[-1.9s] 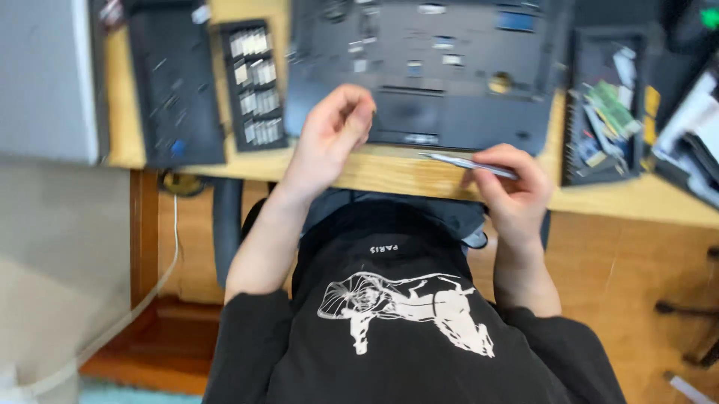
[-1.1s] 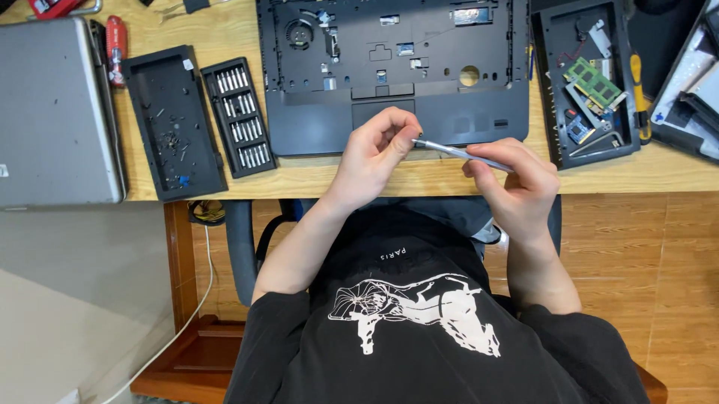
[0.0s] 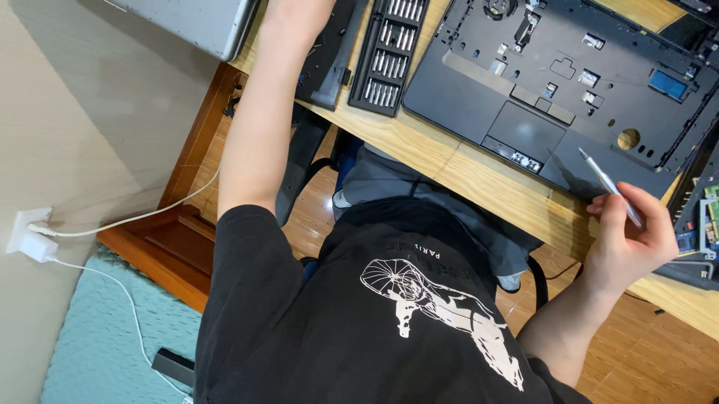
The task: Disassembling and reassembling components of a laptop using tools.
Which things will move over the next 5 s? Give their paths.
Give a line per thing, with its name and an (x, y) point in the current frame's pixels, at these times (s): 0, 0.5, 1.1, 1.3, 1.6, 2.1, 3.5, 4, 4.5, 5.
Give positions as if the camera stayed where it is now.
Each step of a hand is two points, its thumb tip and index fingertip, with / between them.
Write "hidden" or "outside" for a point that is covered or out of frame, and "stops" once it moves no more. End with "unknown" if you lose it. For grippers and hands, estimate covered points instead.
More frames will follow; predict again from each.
silver precision screwdriver: (609, 186) (606, 186) outside outside outside outside (624, 237) (636, 232) (664, 234) (691, 230)
small blue circuit board: (710, 254) (710, 254) (710, 254) (710, 254) (710, 254) (710, 254) (587, 222) (617, 198) (642, 191) (685, 179)
green RAM stick: (711, 219) (711, 219) (711, 219) (711, 219) (711, 219) (715, 226) outside stops
right hand: (617, 196)/(620, 191) (617, 195)/(623, 192) outside outside (708, 247)/outside (697, 262)/outside (599, 223)/(602, 218) (592, 216)/(636, 192) (623, 204)/(667, 189) (655, 195)/(712, 179)

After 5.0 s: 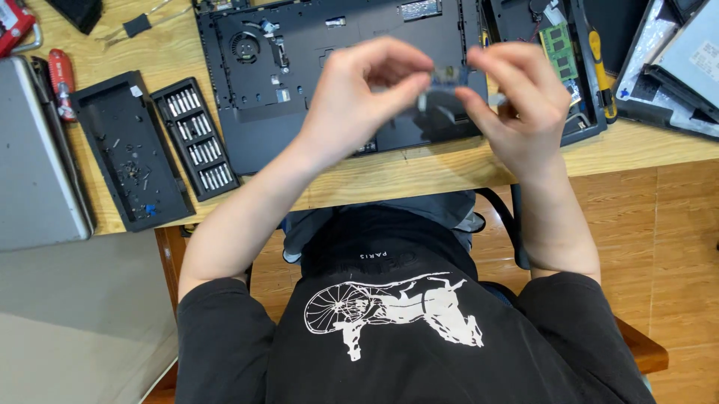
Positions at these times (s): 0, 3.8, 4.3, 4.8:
silver precision screwdriver: (502, 103) (488, 96) (444, 65) (440, 80)
small blue circuit board: (447, 76) outside stops
left hand: (420, 77)/(424, 58) (320, 176)/(320, 155) unknown
right hand: (460, 93)/(474, 57) (516, 87)/(484, 81) (460, 73)/(460, 68) (454, 81)/(456, 78)

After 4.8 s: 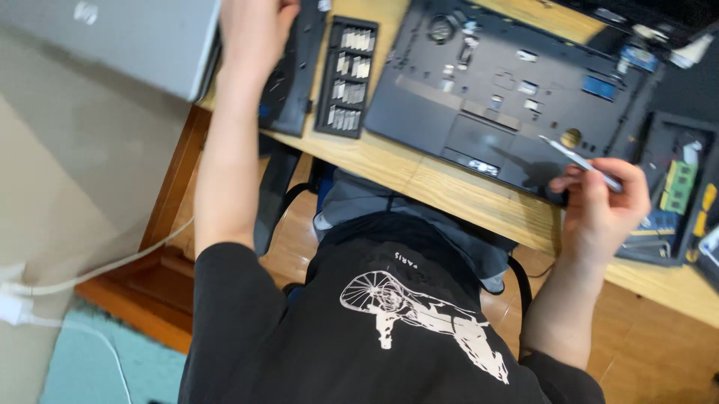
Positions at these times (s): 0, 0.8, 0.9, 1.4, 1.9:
silver precision screwdriver: (582, 164) (578, 204) (579, 203) (576, 200) (580, 208)
right hand: (595, 172)/(598, 171) (589, 215)/(604, 212) (591, 214)/(606, 211) (584, 210)/(610, 215) (591, 213)/(602, 211)

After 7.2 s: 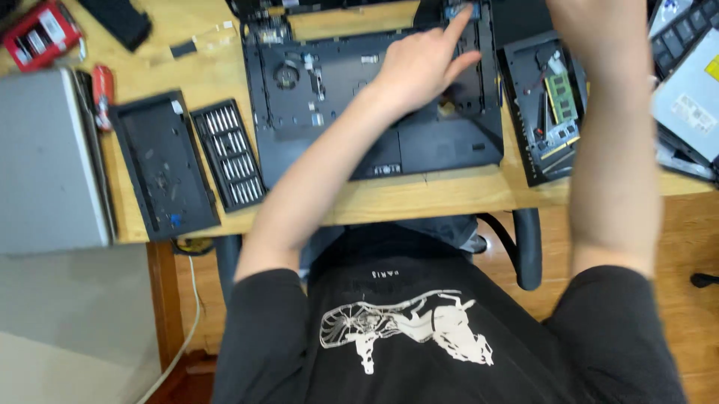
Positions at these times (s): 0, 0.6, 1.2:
small blue circuit board: (462, 11) (440, 31) (440, 31)
left hand: (473, 58)/(466, 8) (225, 96)/(214, 105) (205, 153)/(184, 154)

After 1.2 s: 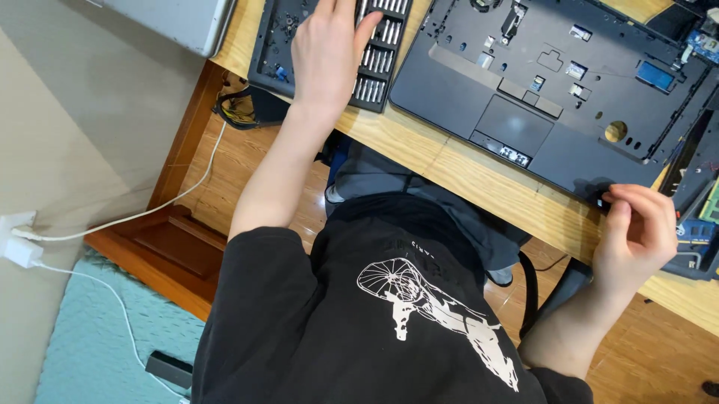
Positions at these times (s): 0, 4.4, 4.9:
right hand: (623, 197)/(617, 192) outside (576, 216)/(624, 181)

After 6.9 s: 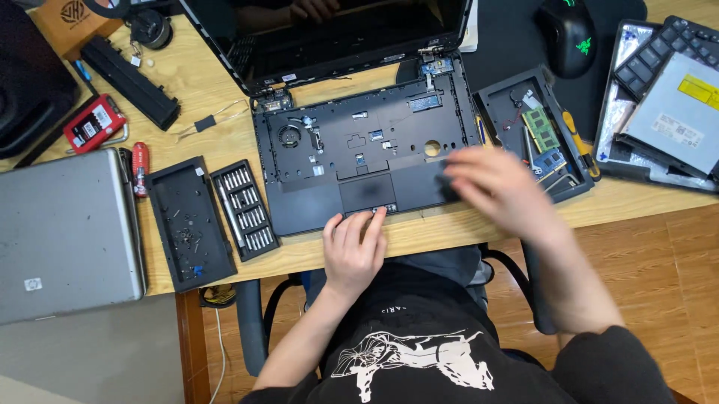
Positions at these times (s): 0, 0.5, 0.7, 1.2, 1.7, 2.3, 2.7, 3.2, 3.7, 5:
silver optical drive: (676, 110) (676, 110) (676, 110) (676, 110) (676, 110) (653, 96) (706, 68) (429, 245) (417, 253) (398, 206)
left hand: (378, 230)/(379, 209) (375, 230)/(376, 211) (376, 230)/(378, 212) (378, 226)/(381, 208) (373, 222)/(377, 206) (378, 227)/(380, 212) (375, 224)/(377, 209) (418, 266)/(402, 228) (404, 262)/(396, 252) (383, 239)/(369, 198)
right hand: (457, 184)/(450, 170) (555, 56)/(578, 16) (568, 56)/(583, 22) (649, 93)/(665, 72) outside (623, 157)/(662, 112) (707, 132)/outside (492, 261)/(493, 235) (474, 265)/(473, 241) (465, 229)/(461, 198)

